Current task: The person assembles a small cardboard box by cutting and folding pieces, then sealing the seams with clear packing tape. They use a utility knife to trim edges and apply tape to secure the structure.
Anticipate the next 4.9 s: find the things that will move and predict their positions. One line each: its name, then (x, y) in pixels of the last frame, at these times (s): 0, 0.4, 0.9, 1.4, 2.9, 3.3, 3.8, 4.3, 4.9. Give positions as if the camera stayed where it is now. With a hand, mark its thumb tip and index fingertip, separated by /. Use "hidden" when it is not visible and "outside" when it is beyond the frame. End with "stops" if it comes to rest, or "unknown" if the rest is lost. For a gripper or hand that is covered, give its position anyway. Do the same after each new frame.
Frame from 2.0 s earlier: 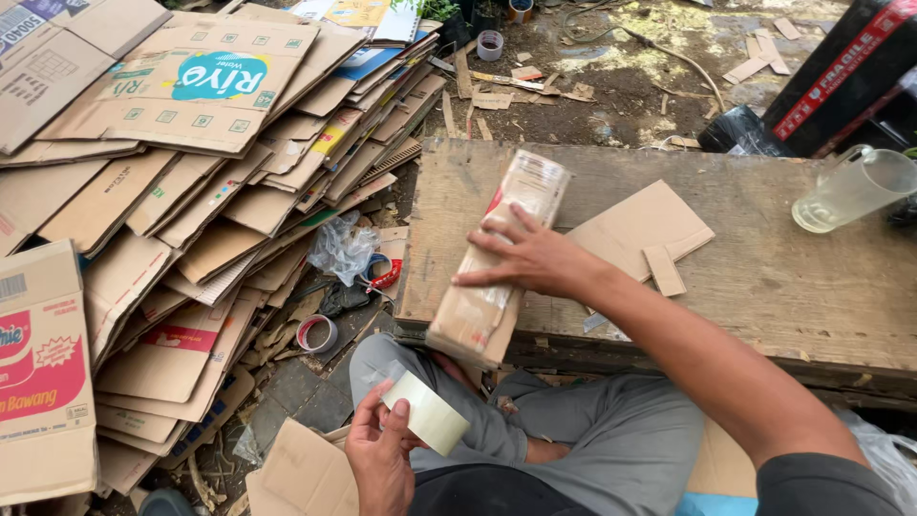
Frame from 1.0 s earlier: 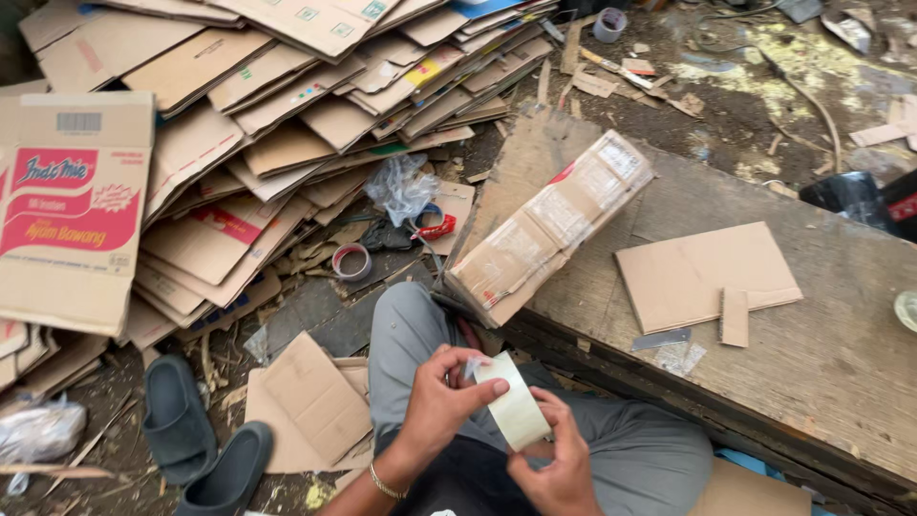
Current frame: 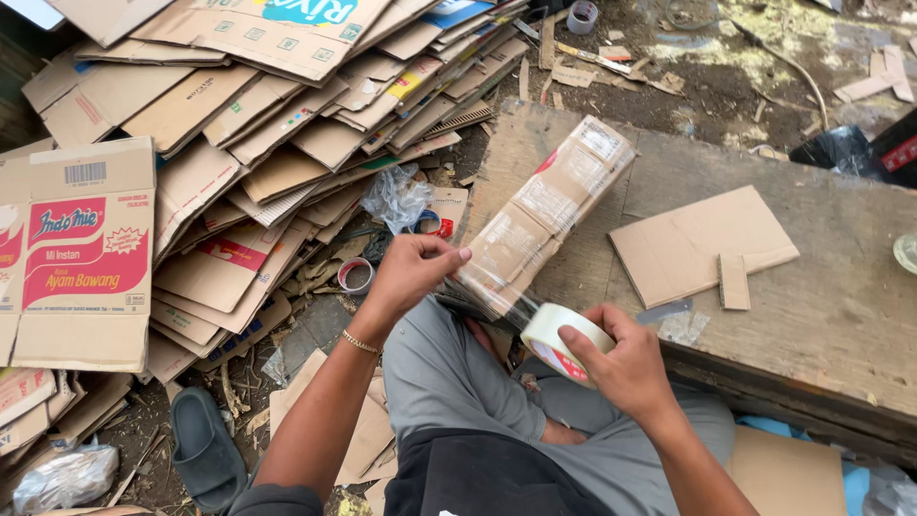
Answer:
long taped cardboard box: (542, 218) (542, 218) (542, 218) (542, 218) (548, 203) (565, 226) (549, 218) stops
roll of clear packing tape: (567, 344) (557, 329) (550, 327) (541, 324) (528, 318) (534, 302) (486, 282) (552, 329) (557, 354)
left hand: (466, 253)/(461, 266) (466, 233)/(460, 245) (464, 233)/(458, 242) (458, 241)/(456, 249) (554, 269)/(525, 171) (548, 241)/(531, 207) (589, 247)/(574, 150) (575, 247)/(601, 171) (573, 245)/(601, 168)
right hand: (564, 331)/(579, 329) (554, 311)/(571, 308) (543, 308)/(561, 306) (538, 312)/(554, 310) (527, 309)/(543, 310) (531, 291)/(543, 270) (487, 272)/(507, 277) (545, 305)/(566, 327) (560, 337)/(563, 355)

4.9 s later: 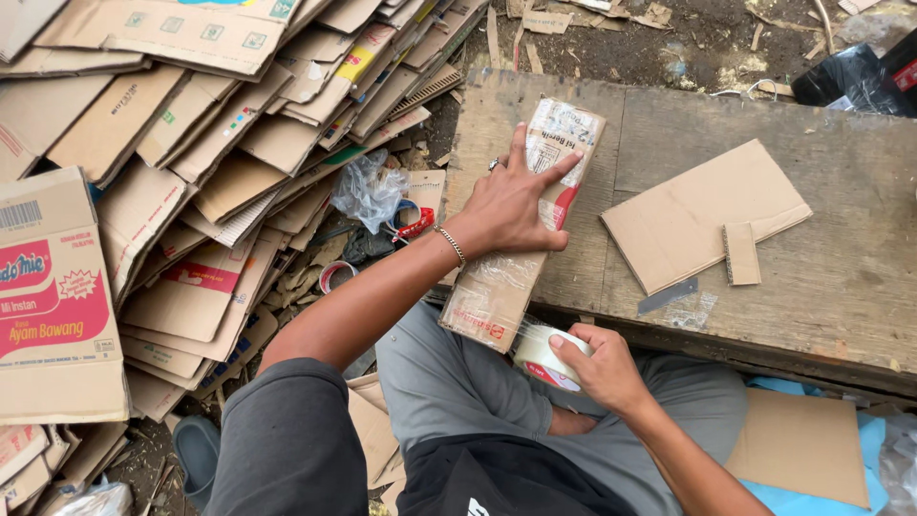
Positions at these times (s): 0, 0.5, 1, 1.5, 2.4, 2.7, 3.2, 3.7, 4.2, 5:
roll of clear packing tape: (553, 357) (570, 354) (518, 334) (575, 356) (514, 331) (527, 338) (555, 354) (549, 351) (511, 338) (567, 356)
left hand: (556, 243)/(578, 154) (540, 226)/(537, 143) (577, 264)/(549, 159) (557, 257)/(556, 156) (551, 220)/(531, 140) (555, 258)/(546, 152) (554, 256)/(546, 156) (529, 236)/(526, 161) (556, 269)/(541, 159) (553, 256)/(533, 154)
right hand: (554, 340)/(560, 355) (565, 351)/(573, 336) (522, 337)/(533, 337) (576, 340)/(583, 355) (514, 335)/(527, 313) (520, 323)/(535, 342) (548, 340)/(565, 360) (555, 356)/(563, 337) (516, 321)/(527, 329) (569, 343)/(580, 350)

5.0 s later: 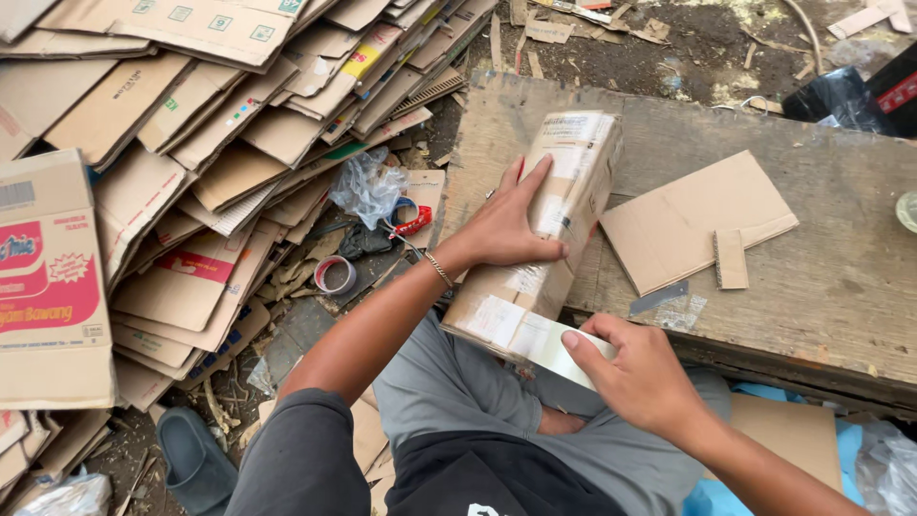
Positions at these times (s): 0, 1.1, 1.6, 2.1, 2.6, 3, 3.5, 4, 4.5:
long taped cardboard box: (534, 236) (539, 226) (543, 223) (551, 216) (536, 213) stops
roll of clear packing tape: (570, 353) (558, 352) (537, 344) (480, 317) (473, 322) (480, 329) (485, 332) (491, 337) (490, 339)
dark utility knife blade: (659, 297) (659, 297) (659, 297) (659, 297) (633, 311) (615, 321) (514, 278) hidden hidden
left hand: (559, 255)/(543, 154) (553, 265)/(559, 159) (550, 264)/(569, 159) (541, 255)/(596, 161) (448, 321)/(421, 303) (480, 317)/(448, 298) (493, 324)/(483, 290) (491, 321)/(488, 292) (490, 317)/(487, 293)
right hand: (573, 341)/(582, 348) (555, 337)/(566, 349) (541, 338)/(545, 348) (482, 307)/(486, 312) (635, 338)/(641, 314) (621, 315)/(628, 297) (517, 283)/(526, 267) (489, 293)/(488, 286) (485, 290)/(485, 290)

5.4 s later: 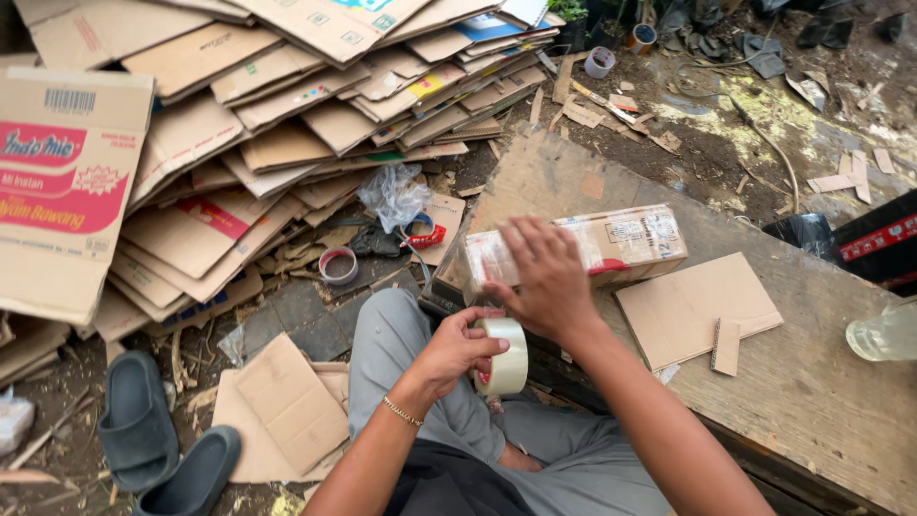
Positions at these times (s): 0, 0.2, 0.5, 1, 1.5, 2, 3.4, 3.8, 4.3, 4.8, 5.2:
long taped cardboard box: (573, 255) (573, 255) (583, 248) (589, 258) (591, 257) (591, 258) (591, 258) (591, 258) (591, 258) (572, 251) (555, 212)
roll of clear packing tape: (500, 355) (499, 355) (480, 371) (413, 430) (418, 431) (413, 420) (623, 393) (650, 403) (764, 390) (814, 419) (826, 423)
small cardboard strip: (726, 345) (726, 345) (726, 345) (726, 345) (726, 345) (726, 345) (737, 370) hidden hidden hidden hidden
left hand: (503, 344)/(503, 315) (501, 346)/(501, 320) (474, 372)/(489, 346) (409, 423)/(430, 396) (413, 422)/(433, 392) (409, 410)/(424, 381) (606, 395)/(609, 347) (634, 402)/(633, 354) (625, 359)/(633, 297) (618, 296)/(632, 200) (573, 254)/(631, 190)
right hand: (487, 282)/(509, 225) (442, 274)/(459, 216) (449, 302)/(461, 239) (468, 304)/(479, 282) (496, 318)/(456, 232) (484, 299)/(450, 266) (733, 390)/(746, 381) (599, 448)/(656, 410) (723, 423)/(761, 397) (759, 424)/(797, 399) (703, 404)/(734, 390)

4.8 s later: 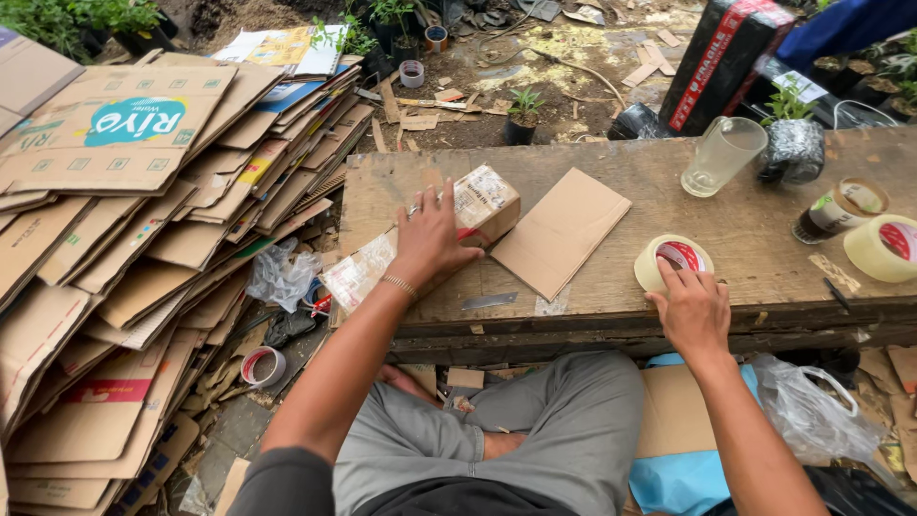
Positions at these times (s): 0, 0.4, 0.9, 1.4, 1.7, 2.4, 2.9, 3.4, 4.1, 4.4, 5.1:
long taped cardboard box: (421, 244) (399, 219) (420, 196) stops
flat rectangular cardboard sheet: (562, 234) (562, 234) (562, 234) (562, 234) (567, 231) (562, 260) (566, 266) stops
dark utility knife blade: (489, 301) (489, 301) (475, 307) (560, 339) (572, 426) (621, 354) (581, 241) (578, 252) (543, 231) (548, 236) (551, 235)
left hand: (482, 258)/(444, 178) (436, 244)/(448, 169) (402, 223)/(459, 213) (537, 276)/(531, 237) (564, 289)/(506, 227) (497, 287)/(497, 277) (488, 289)/(490, 267) (479, 294)/(489, 266) (480, 293)/(485, 279) stops
right hand: (648, 296)/(660, 260) (586, 306)/(600, 282) (492, 339)/(485, 303) (562, 359)/(565, 348) (591, 446)/(585, 431) (625, 363)/(614, 353) (591, 267)/(594, 261) (571, 277)/(566, 285) (542, 260)/(554, 274) (546, 266)/(557, 275) (552, 266)/(562, 279)

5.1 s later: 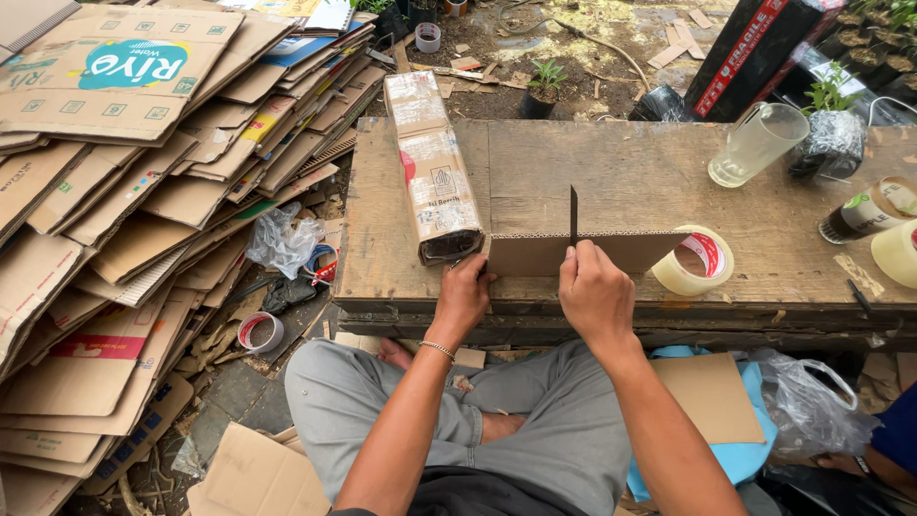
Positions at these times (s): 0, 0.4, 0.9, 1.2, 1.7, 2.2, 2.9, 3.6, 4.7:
dark utility knife blade: (573, 216) (571, 214) (569, 210) (565, 212) (569, 215) (573, 230) (580, 238) (575, 224) (577, 233)
left hand: (490, 273)/(491, 261) (491, 275)/(493, 263) (492, 274)/(494, 262) (490, 273)/(494, 259) (546, 245)/(537, 229) (536, 252)/(533, 239) (547, 246)/(536, 236) (547, 247)/(538, 235) (554, 235)/(538, 224)
right hand: (570, 249)/(579, 263) (567, 246)/(576, 258) (566, 244)/(574, 257) (565, 246)/(576, 259) (565, 251)/(574, 260) (566, 254)/(576, 272) (575, 267)/(586, 288) (572, 254)/(583, 273) (571, 255)/(582, 275)

